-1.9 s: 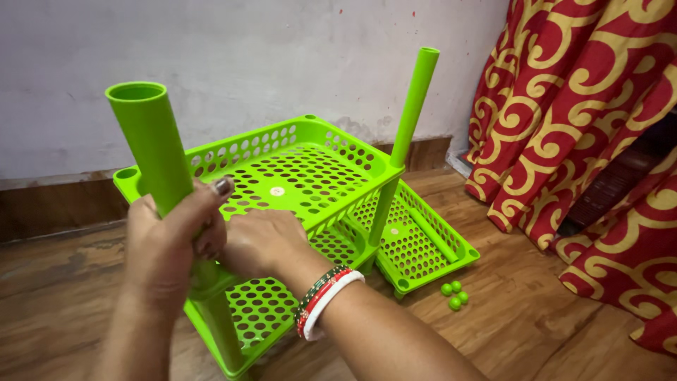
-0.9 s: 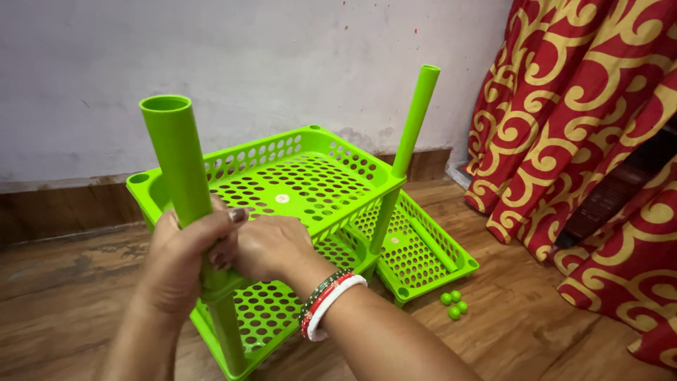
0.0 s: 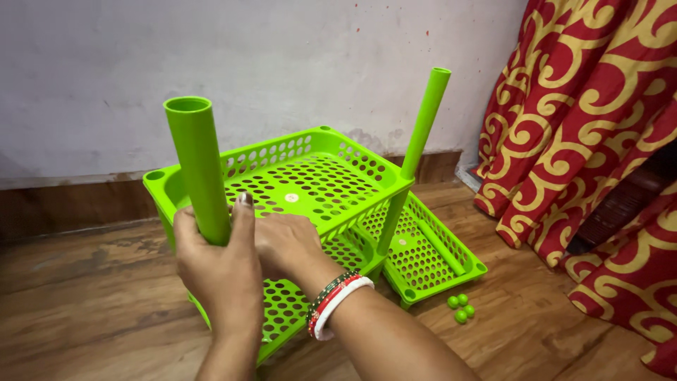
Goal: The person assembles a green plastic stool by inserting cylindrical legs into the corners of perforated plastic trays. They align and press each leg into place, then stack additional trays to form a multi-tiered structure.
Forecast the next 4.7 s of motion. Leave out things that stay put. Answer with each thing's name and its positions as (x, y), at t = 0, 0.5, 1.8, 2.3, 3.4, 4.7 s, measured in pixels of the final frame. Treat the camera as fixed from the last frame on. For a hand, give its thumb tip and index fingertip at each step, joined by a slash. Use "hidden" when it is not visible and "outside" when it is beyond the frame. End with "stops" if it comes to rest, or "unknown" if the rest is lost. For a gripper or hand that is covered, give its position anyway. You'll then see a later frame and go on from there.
left hand: (240, 200)/(223, 211) (248, 211)/(238, 232) (248, 182)/(238, 198) (242, 187)/(223, 203) (244, 209)/(235, 234) (252, 186)/(219, 200)
right hand: (244, 256)/(250, 246) (237, 254)/(240, 250) (251, 257)/(254, 253) (248, 252)/(255, 252) (239, 254)/(244, 251) (234, 258)/(237, 241)

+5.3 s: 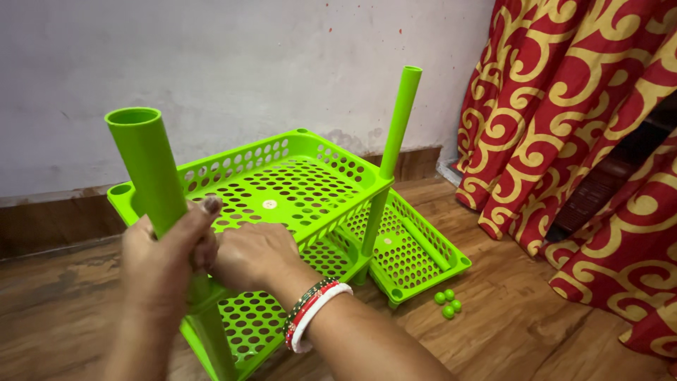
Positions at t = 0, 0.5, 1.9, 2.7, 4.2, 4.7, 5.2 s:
left hand: (207, 206)/(198, 222) (217, 218)/(207, 239) (209, 187)/(201, 206) (207, 205)/(198, 220) (216, 220)/(204, 236) (215, 226)/(205, 241) (208, 209)/(199, 222)
right hand: (211, 262)/(223, 266) (207, 264)/(209, 259) (205, 263)/(216, 269) (207, 267)/(216, 267) (212, 269)/(223, 264) (199, 271)/(210, 258) (218, 270)/(225, 265)

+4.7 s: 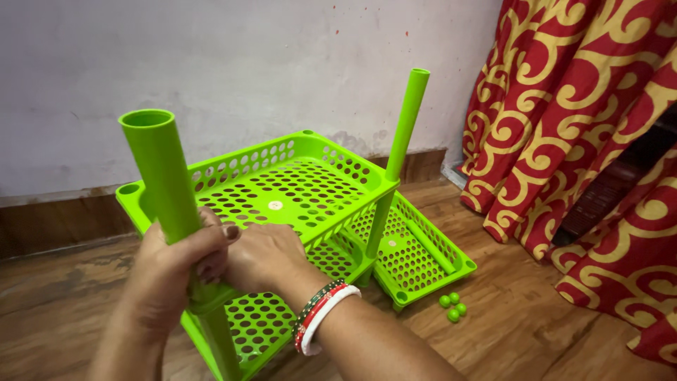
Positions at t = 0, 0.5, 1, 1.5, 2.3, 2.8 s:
green plastic tube leg: (177, 212) (179, 213) (185, 214) (182, 226) (332, 204) (388, 168)
green two-tier perforated tray rack: (276, 232) (276, 232) (274, 231) (271, 239) (245, 256) (280, 233)
left hand: (224, 227)/(214, 242) (216, 211)/(208, 223) (200, 230)/(189, 212) (189, 254)/(196, 245) (282, 293)/(272, 283) (339, 263)/(330, 265)
right hand: (207, 271)/(218, 258) (225, 271)/(231, 266) (212, 239)/(225, 245) (129, 223)/(169, 204) (291, 198)/(305, 212) (357, 163)/(369, 183)

